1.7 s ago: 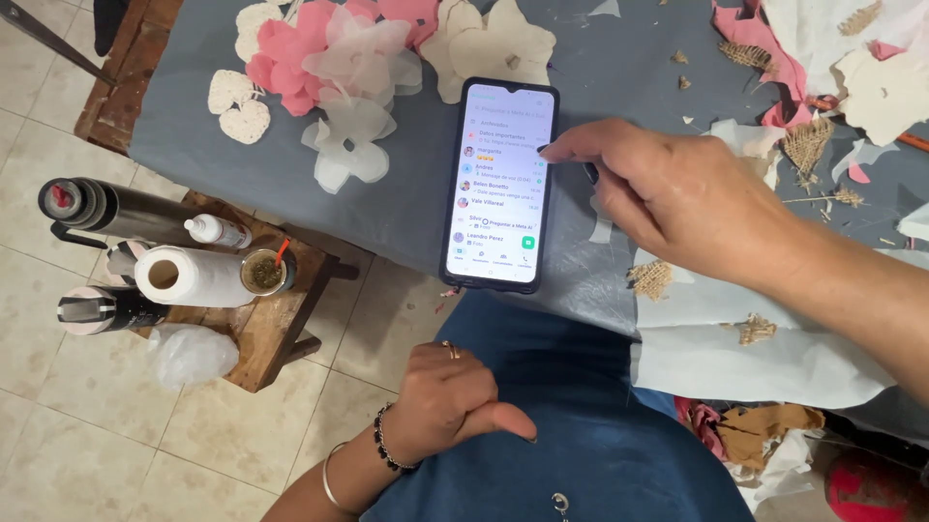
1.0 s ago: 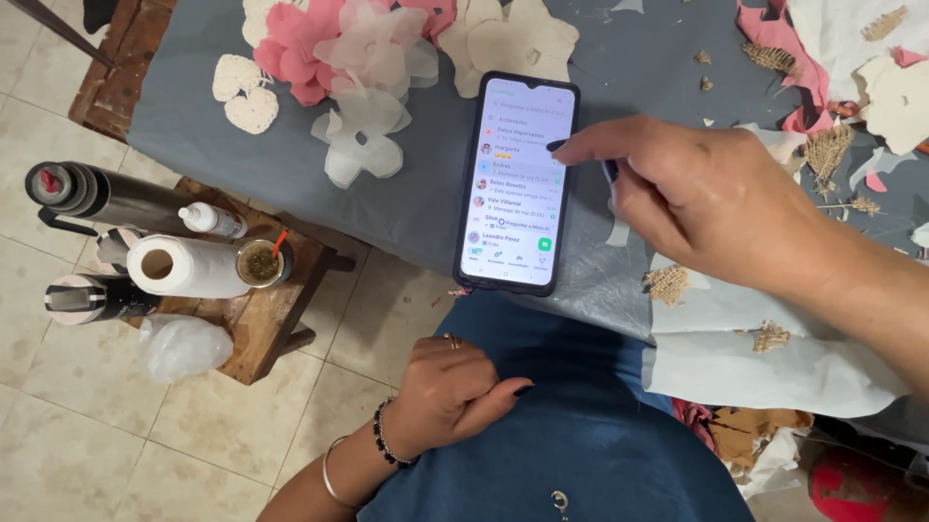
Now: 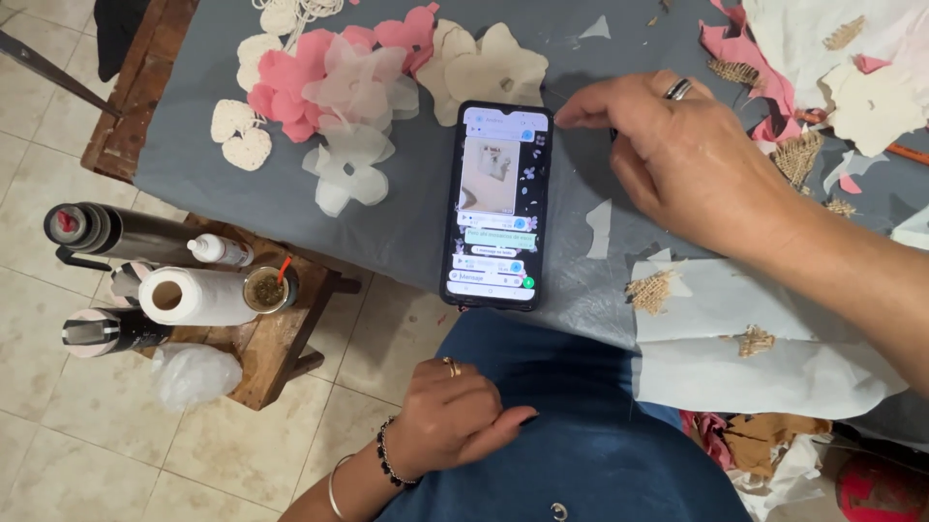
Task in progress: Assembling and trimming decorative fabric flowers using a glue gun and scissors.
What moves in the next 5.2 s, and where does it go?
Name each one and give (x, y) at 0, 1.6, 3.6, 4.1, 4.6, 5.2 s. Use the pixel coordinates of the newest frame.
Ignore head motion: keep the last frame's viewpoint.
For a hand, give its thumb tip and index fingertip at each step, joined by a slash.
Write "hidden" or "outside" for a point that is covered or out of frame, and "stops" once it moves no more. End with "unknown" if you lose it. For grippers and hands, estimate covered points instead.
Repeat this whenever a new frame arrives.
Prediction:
black smartphone: (496, 206) (506, 214) (167, 197) (195, 163) (209, 182) (209, 182)
fabric flower on a wooden stick: hidden (732, 214) (732, 214) (732, 214) (741, 208) (841, 180)
left hand: (531, 410)/(479, 422) (557, 304)/(473, 264) (225, 260)/(61, 254) (242, 240)/(99, 223) (638, 333)/(645, 332) (671, 370)/(679, 374)
right hand: (631, 142)/(573, 110) (852, 366)/(841, 401) unknown

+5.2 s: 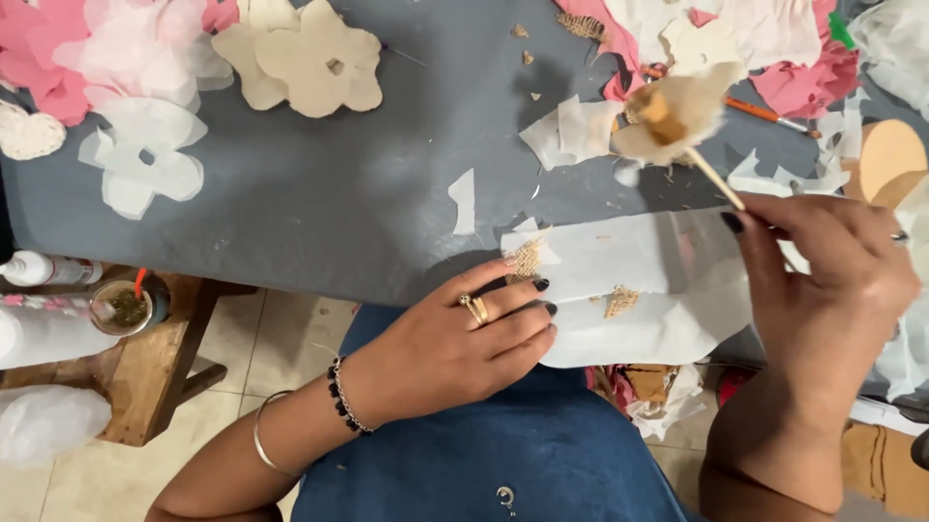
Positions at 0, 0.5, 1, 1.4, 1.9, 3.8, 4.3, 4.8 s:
fabric flower on a wooden stick: (671, 122) (790, 97) (587, 368) (487, 441) (343, 478) outside (3, 327) outside
cream flower-shaped fabric cutout: (324, 64) (324, 64) (324, 64) (324, 64) (324, 64) (390, 414) (368, 423) (550, 415)
left hand: (534, 328)/(542, 331) (577, 374)/(598, 281) (572, 456)/(577, 373) outside/(483, 416) outside/(351, 438) outside (24, 377)/outside outside
right hand: (745, 203)/(751, 199) (775, 249)/(773, 233) (610, 404)/(628, 396) (525, 450)/(546, 438) (494, 333)/(476, 307) (429, 430)/(410, 413) (401, 429)/(382, 393) (578, 417)/(560, 373)

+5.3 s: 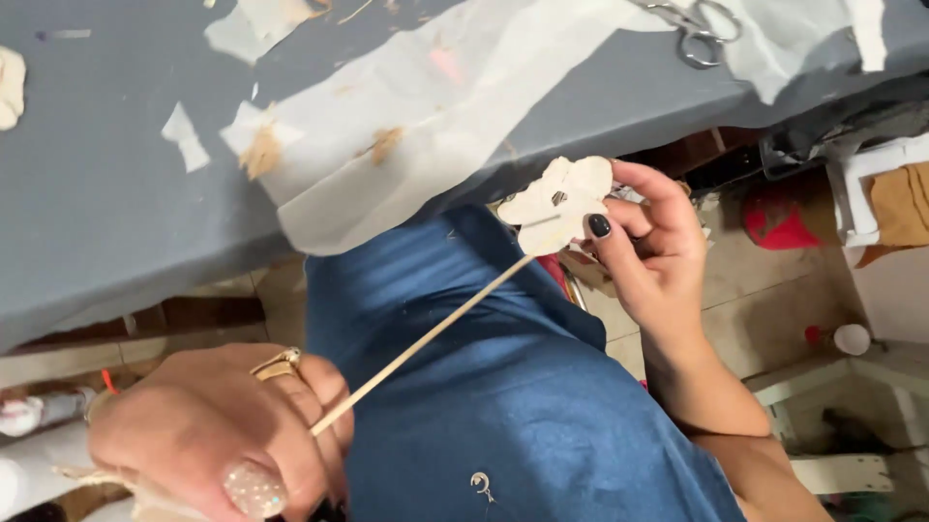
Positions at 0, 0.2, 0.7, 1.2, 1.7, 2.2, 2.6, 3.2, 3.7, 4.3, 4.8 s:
fabric flower on a wooden stick: (312, 432) (361, 407) (389, 421) (376, 423) (406, 408) (368, 81) (351, 68) stops
cream flower-shaped fabric cutout: (559, 203) (586, 211) (575, 206) (571, 214) (681, 151) (673, 33) (590, 121) (476, 221) (485, 319) (442, 208) (444, 208)
metal scissors: (676, 19) (676, 19) (676, 19) (676, 19) (676, 19) (676, 19) (676, 19) (655, 21) (701, 1) (839, 127) (510, 261)
left hand: (235, 517)/(269, 501) (333, 495)/(334, 488) (347, 512)/(393, 478) (320, 492)/(335, 468) (434, 347)/(418, 365) (335, 99)/(406, 36) (580, 146)/(546, 29) (473, 238)/(446, 201) (468, 295)/(498, 289) (434, 240)/(419, 206) (445, 236)/(418, 190)
right hand: (597, 219)/(614, 170) (627, 230)/(639, 181) (611, 229)/(627, 186) (610, 236)/(624, 197) (715, 162)/(733, 128) (714, 46)/outside (638, 131)/(676, 85) (720, 69)/outside (754, 38)/outside (814, 170)/(748, 111) (518, 357)/(511, 302)

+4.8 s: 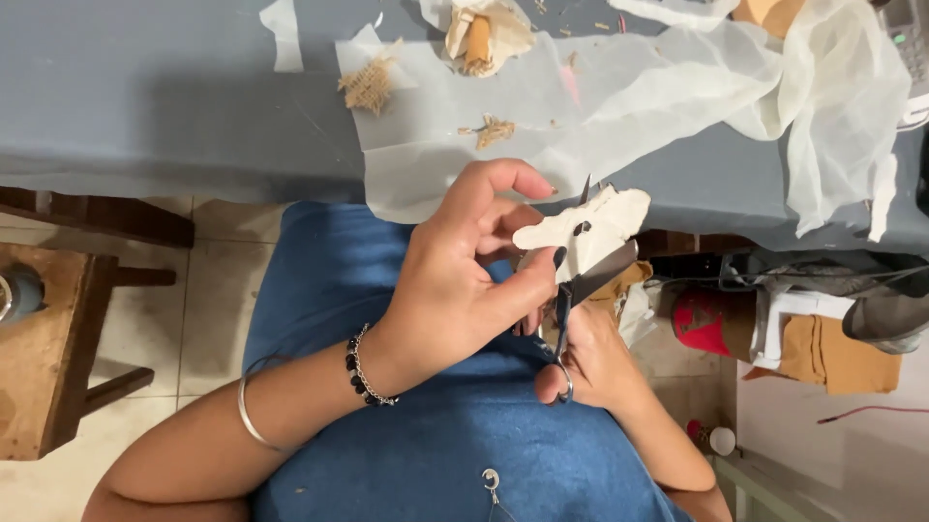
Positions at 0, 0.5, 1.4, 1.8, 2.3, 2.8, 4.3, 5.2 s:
cream flower-shaped fabric cutout: (585, 231) (579, 233) (577, 233) (561, 232) (598, 261) (598, 227) (595, 223) (595, 218)
metal scissors: (566, 293) (561, 297) (561, 294) (621, 295) (714, 272) (567, 287) (620, 299) (573, 301)
left hand: (548, 254)/(542, 198) (544, 254)/(531, 208) (542, 254)/(536, 210) (521, 238)/(556, 202) (571, 286)/(575, 274) (563, 249)/(569, 237) (534, 227)/(559, 200) (545, 231)/(531, 247)
right hand: (554, 394)/(532, 329) (535, 380)/(534, 337) (515, 363)/(538, 346) (593, 376)/(564, 310) (614, 277)/(638, 272) (561, 389)/(525, 331) (598, 380)/(554, 312) (569, 391)/(532, 327)

